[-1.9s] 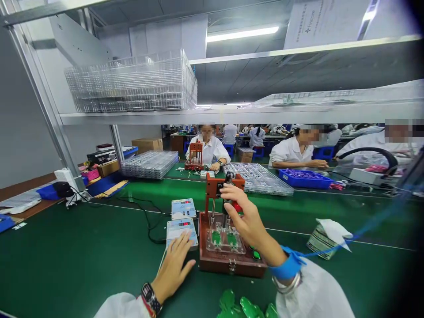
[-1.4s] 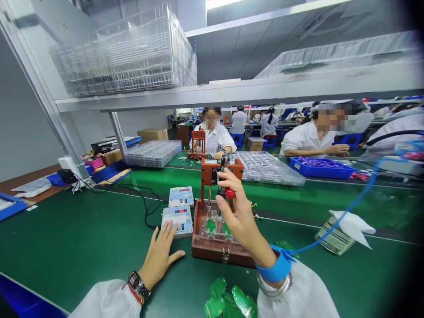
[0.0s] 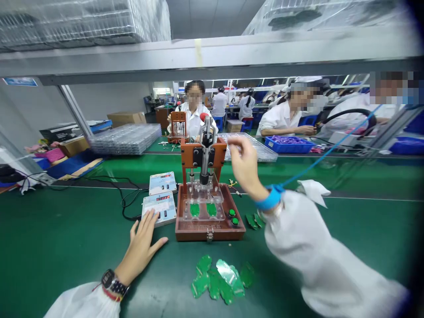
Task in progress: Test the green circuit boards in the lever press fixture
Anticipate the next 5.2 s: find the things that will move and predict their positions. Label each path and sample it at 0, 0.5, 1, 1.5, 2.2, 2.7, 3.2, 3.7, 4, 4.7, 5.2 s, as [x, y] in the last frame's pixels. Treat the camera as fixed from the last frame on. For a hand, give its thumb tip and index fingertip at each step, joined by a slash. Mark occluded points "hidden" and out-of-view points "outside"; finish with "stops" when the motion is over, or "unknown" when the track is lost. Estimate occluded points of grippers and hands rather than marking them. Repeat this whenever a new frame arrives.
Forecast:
green circuit board: [195, 209] [195, 209] [194, 210] [255, 221] hidden hidden hidden hidden hidden hidden hidden
green circuit board: [211, 209] [209, 209] [232, 215] [256, 220] hidden hidden hidden hidden hidden hidden hidden
green circuit board: hidden hidden hidden hidden [204, 267] [198, 257] [178, 271] [177, 275] [191, 210] [196, 209] [194, 208]
green circuit board: hidden hidden hidden hidden [200, 284] [197, 284] [219, 229] [213, 212] [212, 209] stops
left hand: [162, 234]/[159, 212] [163, 235]/[160, 213] [162, 235]/[159, 213] [160, 235]/[157, 213] [190, 266]/[201, 263] [192, 257]/[203, 253] [185, 279]/[189, 262] [177, 283]/[185, 265] [192, 216]/[196, 204] [196, 213]/[194, 190] [195, 212]/[194, 187]
right hand: [230, 146]/[225, 142] [205, 212]/[199, 206] [194, 217]/[188, 209] [262, 222]/[253, 211] [255, 235]/[248, 228] [200, 300]/[199, 293] [215, 233]/[214, 227] [214, 220]/[209, 209] [212, 214]/[209, 208] [212, 213]/[209, 210] [233, 172]/[230, 170]

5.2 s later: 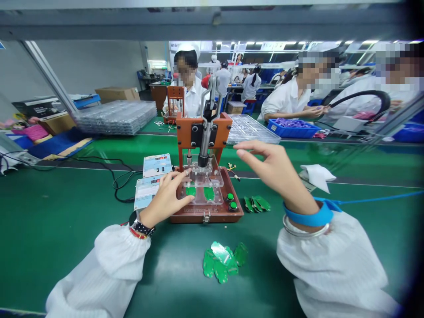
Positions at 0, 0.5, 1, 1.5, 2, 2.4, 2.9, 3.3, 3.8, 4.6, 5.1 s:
red-handled press lever: [206, 82] [205, 79] [216, 33] [218, 145] [212, 143] stops
left hand: [191, 196]/[191, 170] [192, 199]/[192, 173] [192, 195]/[188, 173] [163, 179]/[163, 167] [168, 193]/[171, 172] [159, 193]/[161, 167] [156, 197]/[160, 170] [156, 199]/[160, 172] [142, 180]/[134, 166] [144, 183]/[139, 168] [144, 183]/[138, 170]
right hand: [236, 153]/[233, 151] [196, 58]/[200, 75] [199, 40]/[201, 22] [219, 146]/[195, 139] [242, 177]/[233, 155] [267, 193]/[263, 182] [256, 199]/[252, 184] [242, 216]/[237, 192] [242, 204]/[241, 200] [245, 202]/[243, 201] [251, 195]/[253, 199]

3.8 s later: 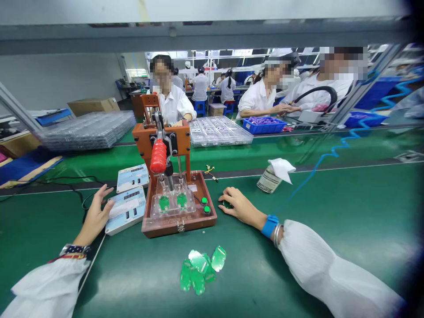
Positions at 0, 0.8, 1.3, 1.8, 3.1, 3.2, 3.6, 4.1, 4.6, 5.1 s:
red-handled press lever: [158, 156] [158, 156] [158, 156] [158, 156] [158, 156] [158, 156] [155, 158] [156, 94] stops
bunch of green circuit boards: [226, 203] [229, 203] [233, 200] [233, 206] hidden hidden [322, 159] stops
left hand: [112, 197]/[106, 182] [115, 199]/[112, 184] [116, 199]/[111, 185] [116, 199]/[113, 184] [119, 200]/[114, 188] [119, 200]/[114, 188] [115, 199]/[115, 188] [115, 201]/[117, 190] [115, 210]/[118, 199] [117, 223]/[115, 206]
right hand: [219, 205]/[219, 201] [222, 203]/[221, 202] [226, 196]/[228, 199] [225, 211]/[230, 204] [221, 123]/[215, 119] [196, 134]/[187, 122] [133, 163]/[141, 154] [196, 115]/[195, 111] [180, 205]/[174, 200] [160, 210]/[154, 204]

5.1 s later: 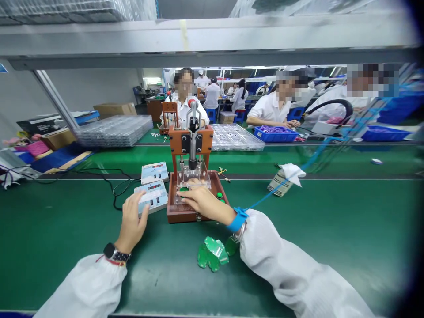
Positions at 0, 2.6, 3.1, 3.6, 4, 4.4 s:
red-handled press lever: [192, 103] [192, 103] [192, 103] [192, 103] [192, 103] [190, 82]
green circuit board: [184, 192] [243, 203] stops
left hand: [148, 206]/[147, 192] [193, 201]/[195, 191] [187, 198]/[189, 190] [187, 198]/[188, 185] [186, 198]/[186, 180] [176, 190]/[176, 176]
right hand: [182, 199]/[176, 194] [198, 203]/[196, 196] [202, 199]/[199, 193] [201, 200]/[197, 194] [215, 122]/[212, 127] [179, 77]/[180, 79]

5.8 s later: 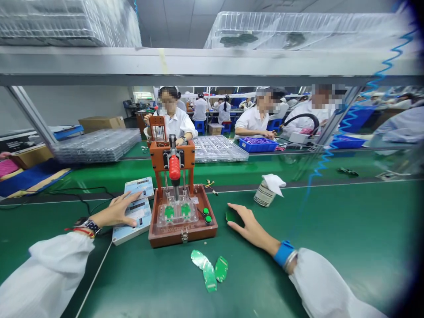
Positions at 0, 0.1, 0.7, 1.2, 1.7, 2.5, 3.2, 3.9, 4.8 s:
red-handled press lever: [174, 167] [174, 167] [174, 167] [174, 167] [174, 167] [174, 167] [174, 167] [174, 167] [174, 122]
green circuit board: [199, 259] [199, 259] [199, 259] [203, 264] [194, 272] [190, 271] [189, 270] [196, 266] [190, 273]
green circuit board: [209, 277] [209, 277] [209, 277] [209, 277] [210, 278] [208, 265] [197, 264] [202, 265] [198, 271]
green circuit board: [221, 269] [221, 269] [221, 269] [221, 269] [221, 269] [221, 269] [223, 284] [211, 262] [211, 262]
left hand: [138, 223]/[141, 193] [137, 224]/[141, 194] [140, 205]/[138, 191] [197, 271]/[212, 257] [201, 289]/[200, 259] [198, 289]/[199, 251] [195, 279]/[199, 256] [206, 281]/[207, 257] [203, 293]/[205, 262]
right hand: [230, 221]/[228, 205] [228, 226]/[226, 207] [227, 216]/[224, 209] [228, 224]/[223, 220] [211, 306]/[199, 263] [208, 251]/[204, 248] [222, 282]/[224, 263] [212, 222]/[202, 209] [184, 124]/[186, 126]

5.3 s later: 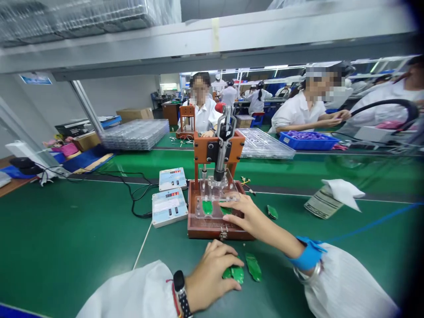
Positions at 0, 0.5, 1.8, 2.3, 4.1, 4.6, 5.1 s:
red-handled press lever: [219, 108] [219, 108] [219, 108] [219, 108] [219, 108] [228, 157] [227, 160]
green circuit board: [207, 207] [207, 207] [276, 207] [281, 211] stops
green circuit board: [225, 208] [225, 207] [277, 207] hidden [274, 212] stops
green circuit board: [229, 273] [228, 271] [206, 205] [212, 206] [208, 207] stops
green circuit board: [237, 275] [237, 272] [212, 205] [225, 207] stops
left hand: [245, 295]/[244, 266] [243, 294]/[244, 269] [212, 209]/[209, 198] [215, 211]/[215, 194] [191, 192]/[192, 185] [178, 207]/[178, 181] [178, 209]/[179, 181]
right hand: [223, 213]/[217, 204] [225, 214]/[219, 207] [279, 213]/[273, 206] [247, 213]/[240, 202] [249, 122]/[241, 126] [237, 159]/[225, 142] [250, 199]/[246, 182]

